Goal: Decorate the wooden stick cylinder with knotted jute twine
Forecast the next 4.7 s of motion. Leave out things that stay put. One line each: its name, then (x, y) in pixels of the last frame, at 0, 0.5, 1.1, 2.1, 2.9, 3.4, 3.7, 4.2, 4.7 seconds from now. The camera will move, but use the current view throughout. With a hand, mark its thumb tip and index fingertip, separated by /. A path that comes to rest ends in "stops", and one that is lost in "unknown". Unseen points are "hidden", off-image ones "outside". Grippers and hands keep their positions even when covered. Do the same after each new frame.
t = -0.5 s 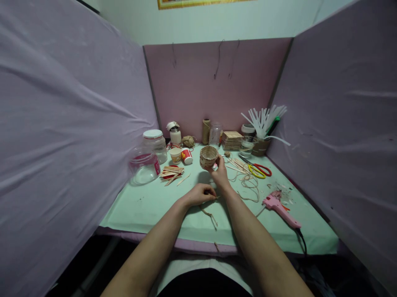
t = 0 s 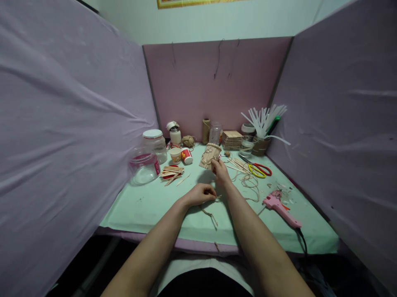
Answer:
twine-decorated wooden stick cylinder: hidden hidden (211, 156) (206, 163) stops
knotted jute twine piece: (206, 212) (205, 212) (202, 211) (200, 201) stops
left hand: (215, 198)/(217, 197) (215, 198)/(217, 197) (215, 194)/(215, 192) (203, 178)/(202, 171) (208, 179)/(204, 177) (209, 183)/(208, 180) (209, 182)/(208, 180) (207, 177)/(206, 179) (208, 178)/(205, 177)

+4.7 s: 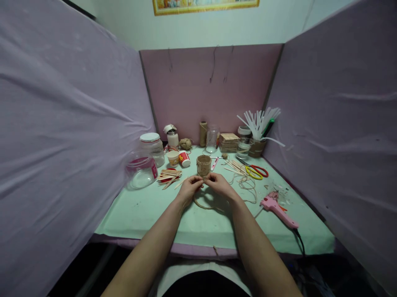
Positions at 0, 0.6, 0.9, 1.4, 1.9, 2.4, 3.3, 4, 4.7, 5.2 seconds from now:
knotted jute twine piece: (197, 203) (197, 202) (198, 201) (199, 198) (199, 198) (199, 198) (201, 196) (202, 192) stops

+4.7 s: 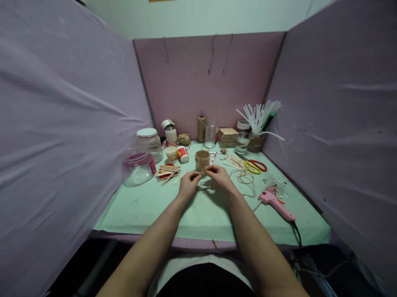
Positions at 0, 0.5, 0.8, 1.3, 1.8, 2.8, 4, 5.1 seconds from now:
right hand: (205, 171)/(205, 170) (205, 172)/(205, 174) (208, 169)/(208, 172) (205, 171)/(205, 173) (206, 170)/(202, 169) (217, 172)/(210, 162) (203, 169)/(205, 171) (202, 171)/(205, 169)

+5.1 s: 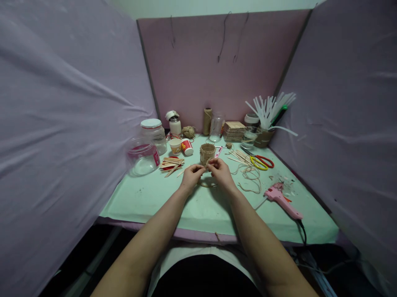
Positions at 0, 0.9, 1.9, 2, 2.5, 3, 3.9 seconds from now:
right hand: (207, 165)/(209, 162) (206, 165)/(206, 167) (215, 160)/(216, 165) (216, 159)/(216, 164) (208, 164)/(208, 167) (212, 163)/(215, 168) (211, 164)/(208, 160)

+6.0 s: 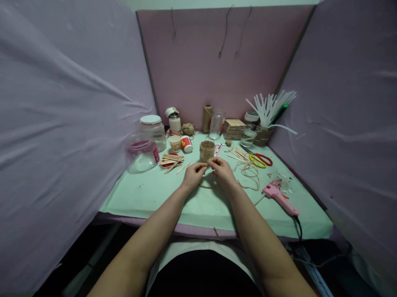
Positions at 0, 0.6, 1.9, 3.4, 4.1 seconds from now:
left hand: (206, 168)/(208, 166) (207, 166)/(208, 167) (204, 165)/(205, 167) (201, 164)/(200, 167) (206, 164)/(203, 163)

